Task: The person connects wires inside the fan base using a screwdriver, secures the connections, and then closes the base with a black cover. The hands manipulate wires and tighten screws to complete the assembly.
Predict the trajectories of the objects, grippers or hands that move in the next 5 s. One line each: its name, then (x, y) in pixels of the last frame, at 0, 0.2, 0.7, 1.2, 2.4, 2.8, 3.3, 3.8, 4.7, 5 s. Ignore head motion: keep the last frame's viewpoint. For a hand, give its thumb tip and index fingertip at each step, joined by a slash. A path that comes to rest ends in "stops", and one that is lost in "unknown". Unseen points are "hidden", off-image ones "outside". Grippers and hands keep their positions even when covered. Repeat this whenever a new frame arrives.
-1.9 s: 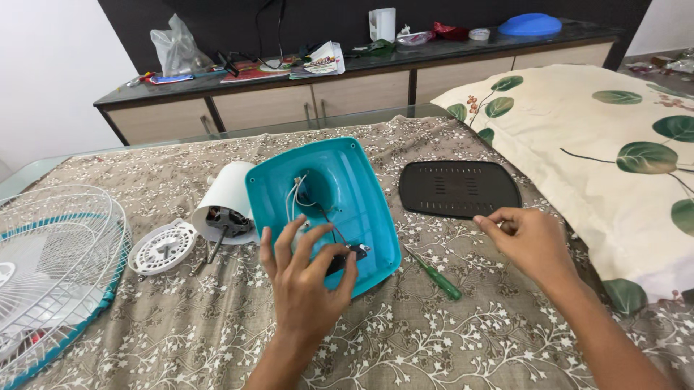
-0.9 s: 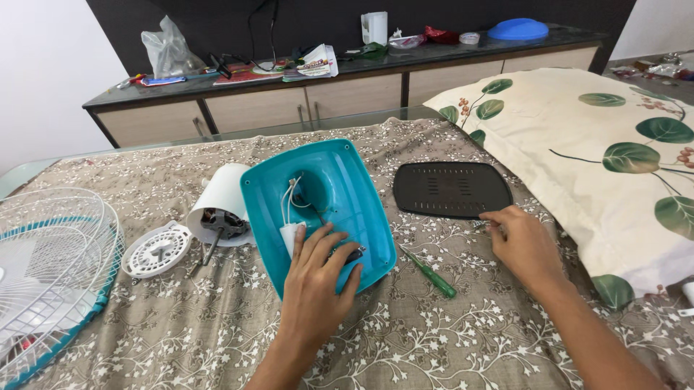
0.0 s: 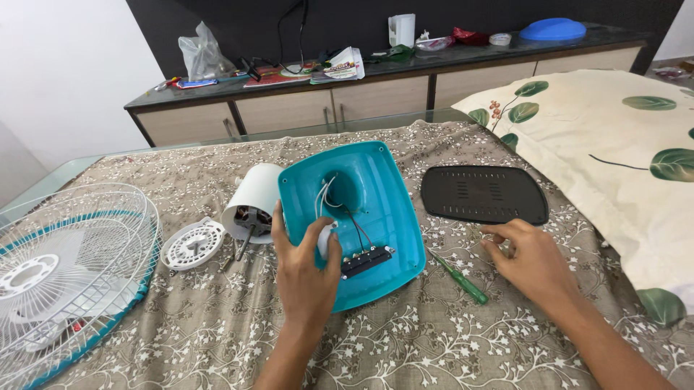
left hand: (334, 234)/(330, 218) (332, 234)/(332, 220) (332, 230)/(330, 221) (331, 232)/(328, 220) (335, 236)/(320, 216) (318, 238)/(299, 217) (317, 233)/(299, 215) stops
right hand: (484, 246)/(483, 228) (485, 248)/(480, 230) (468, 237)/(465, 224) (363, 216)/(356, 204) (367, 231)/(366, 228) (358, 247)/(353, 239) (361, 217)/(355, 216) (369, 212)/(353, 210) (354, 229)/(348, 226) (349, 222)/(344, 219)

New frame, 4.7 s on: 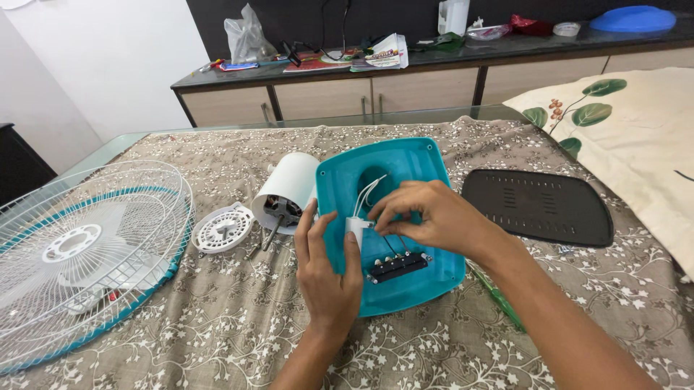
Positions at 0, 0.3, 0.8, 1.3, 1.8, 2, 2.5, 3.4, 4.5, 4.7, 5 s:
left hand: (348, 234)/(332, 213) (351, 234)/(332, 212) (358, 233)/(349, 213) stops
right hand: (387, 233)/(381, 230) (382, 225)/(377, 221) (384, 245)/(378, 238) (386, 257)/(384, 252) (393, 240)/(384, 231) (398, 221)/(391, 214) (397, 228)/(390, 223) (395, 255)/(382, 255) stops

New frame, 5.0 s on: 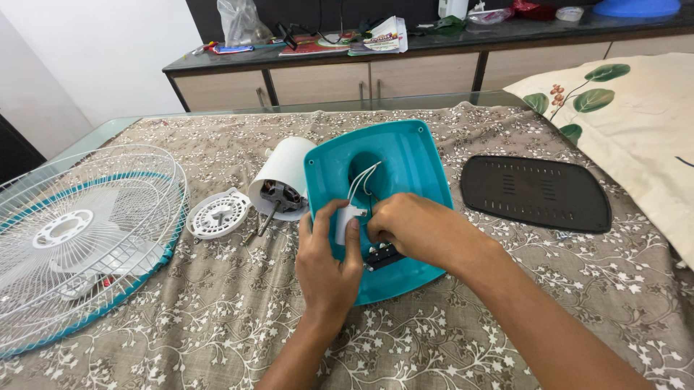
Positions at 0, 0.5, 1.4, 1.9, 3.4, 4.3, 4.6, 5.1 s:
right hand: (387, 241)/(379, 243) (387, 239)/(379, 242) (385, 238)/(377, 242) (386, 240)/(377, 241) (382, 246)/(378, 249) (383, 267)/(375, 249) (382, 264)/(380, 256) (383, 242)/(380, 246)

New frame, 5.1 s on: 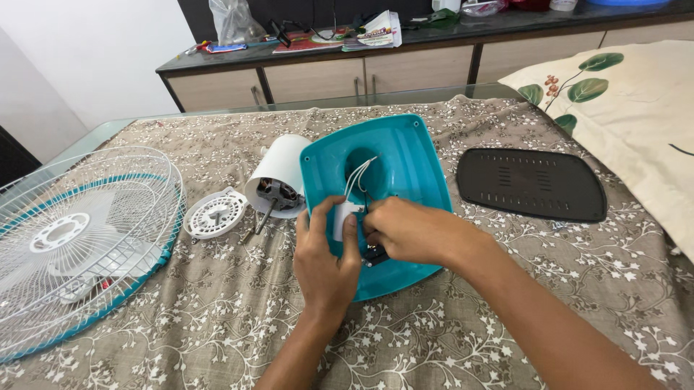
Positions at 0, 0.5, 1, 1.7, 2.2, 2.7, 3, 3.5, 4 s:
left hand: (350, 217)/(338, 199) (351, 216)/(339, 198) (351, 217)/(339, 199) (351, 217)/(339, 199) (351, 218)/(338, 201) (349, 217)/(333, 195) (332, 219)/(280, 191) (312, 217)/(323, 204) (316, 222)/(320, 202)
right hand: (380, 238)/(377, 242) (381, 237)/(374, 237) (385, 243)/(377, 246) (389, 242)/(375, 246) (383, 248)/(375, 248) (421, 196)/(400, 189) (427, 133)/(423, 119) (392, 197)/(417, 140) (411, 289)/(443, 204)

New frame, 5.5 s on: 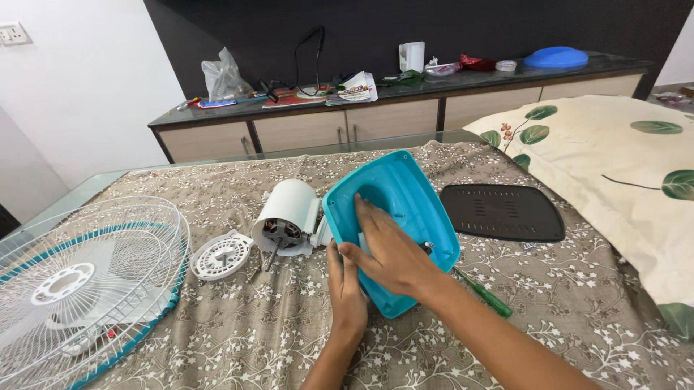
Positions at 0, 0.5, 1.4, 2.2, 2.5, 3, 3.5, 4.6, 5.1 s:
teal fan base: (391, 231) (392, 231) (391, 234) (387, 238) (384, 237) (375, 237) (378, 238) hidden hidden
black vented base cover: (502, 212) (502, 212) (510, 211) (525, 212) (512, 214) (508, 208) (486, 223) (390, 239) (392, 235)
left hand: (345, 252)/(339, 235) (347, 252)/(334, 237) (351, 246)/(350, 233) (336, 248)/(315, 231) (329, 246)/(316, 227) (380, 255)/(362, 234) (379, 255)/(365, 234) (327, 250)/(314, 226) (330, 249)/(317, 227)
right hand: (341, 247)/(363, 197) (348, 265)/(365, 200) (528, 249)/(519, 233) (524, 224)/(527, 214) (509, 239)/(503, 222) (561, 220)/(569, 214) (547, 227)/(542, 217) (427, 254)/(445, 223) (425, 251)/(442, 219)

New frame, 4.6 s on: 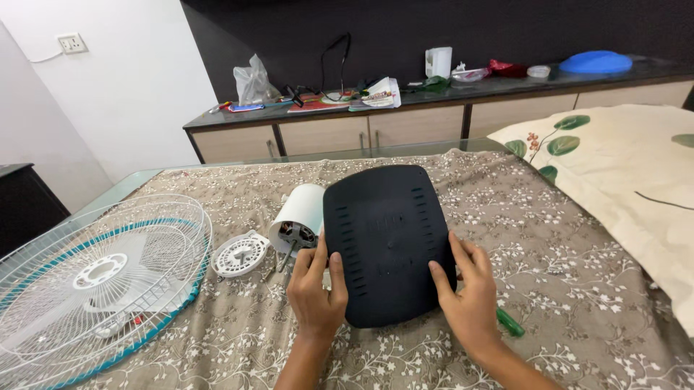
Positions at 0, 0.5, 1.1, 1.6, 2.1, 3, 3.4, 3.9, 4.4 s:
left hand: (333, 253)/(322, 230) (336, 253)/(325, 230) (340, 252)/(326, 229) (343, 250)/(326, 220) (347, 253)/(330, 221) (342, 253)/(323, 220) (350, 257)/(326, 223) (351, 254)/(331, 223) (334, 243)/(319, 211)

